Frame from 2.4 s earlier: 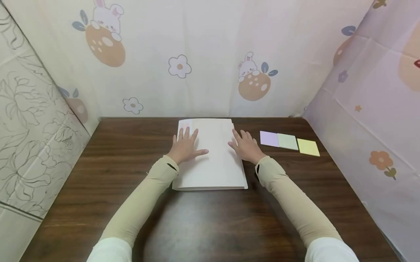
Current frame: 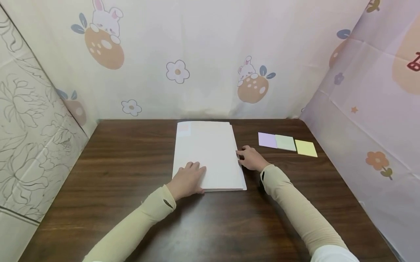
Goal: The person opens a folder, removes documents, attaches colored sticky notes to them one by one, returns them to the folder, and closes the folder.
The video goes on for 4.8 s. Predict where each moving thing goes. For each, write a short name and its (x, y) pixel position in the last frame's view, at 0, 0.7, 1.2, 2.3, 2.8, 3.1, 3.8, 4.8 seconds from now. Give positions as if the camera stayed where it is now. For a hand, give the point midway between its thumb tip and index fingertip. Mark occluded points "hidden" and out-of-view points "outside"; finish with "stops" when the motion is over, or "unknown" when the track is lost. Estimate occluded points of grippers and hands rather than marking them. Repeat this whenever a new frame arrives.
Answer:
white folder with metal clip: (207, 156) (206, 150) (204, 147) (177, 155) (176, 155) (175, 154) (174, 156) (172, 158)
left hand: (210, 182) (204, 179) (203, 175) (169, 161) (133, 145) (115, 146) (113, 165) (157, 175)
right hand: (244, 156) (244, 153) (238, 152) (229, 162) stops

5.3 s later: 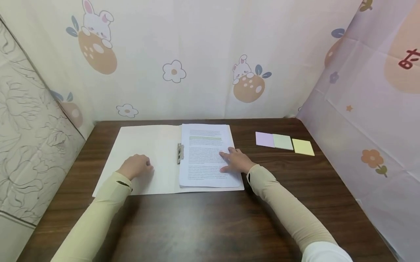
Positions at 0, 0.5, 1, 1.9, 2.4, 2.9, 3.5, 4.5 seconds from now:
left hand: (155, 168) (160, 153) (176, 151) (183, 156) (183, 156) (183, 156) (181, 159) (183, 149)
right hand: (226, 162) (226, 162) (226, 161) (230, 152) (231, 147) (234, 147) (234, 156) (232, 159)

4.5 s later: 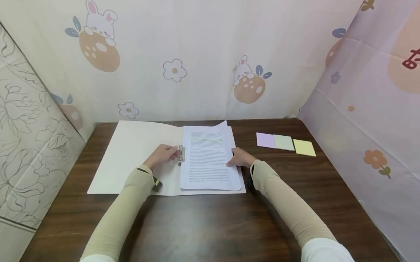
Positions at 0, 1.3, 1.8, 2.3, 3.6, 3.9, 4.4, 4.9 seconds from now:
left hand: (184, 152) (186, 150) (188, 153) (187, 156) (192, 162) (192, 162) stops
right hand: (234, 161) (234, 160) (234, 160) (236, 160) (243, 161) stops

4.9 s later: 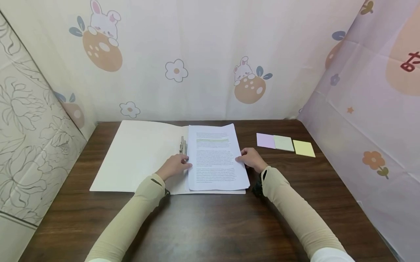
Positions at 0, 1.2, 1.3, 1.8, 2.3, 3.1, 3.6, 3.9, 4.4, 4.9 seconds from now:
white folder with metal clip: (171, 158) (171, 158) (171, 158) (171, 158) (171, 158) (171, 158) (171, 158) (171, 158) (170, 157) (160, 156)
left hand: (195, 162) (200, 164) (201, 164) (199, 163) (179, 159) (141, 160) (118, 164) (110, 169) (105, 161) (90, 147)

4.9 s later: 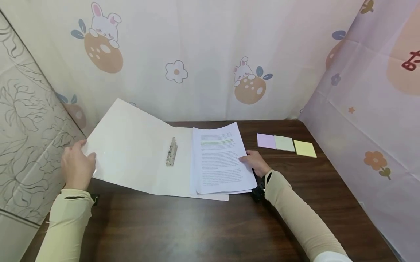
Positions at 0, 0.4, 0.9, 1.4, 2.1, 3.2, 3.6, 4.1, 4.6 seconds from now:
white folder with metal clip: (159, 156) (147, 158) (133, 158) (124, 156) stops
left hand: (91, 148) (74, 147) (53, 150) (39, 147) (42, 147) (104, 146) (129, 146) (149, 149) (173, 154)

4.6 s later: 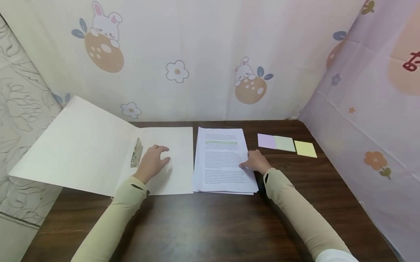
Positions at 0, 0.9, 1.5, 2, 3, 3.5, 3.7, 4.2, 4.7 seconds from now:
left hand: (174, 154) (199, 169) (200, 165) (205, 166) (205, 169) stops
right hand: (251, 161) (251, 161) (251, 158) (253, 155) (270, 144) (271, 146) stops

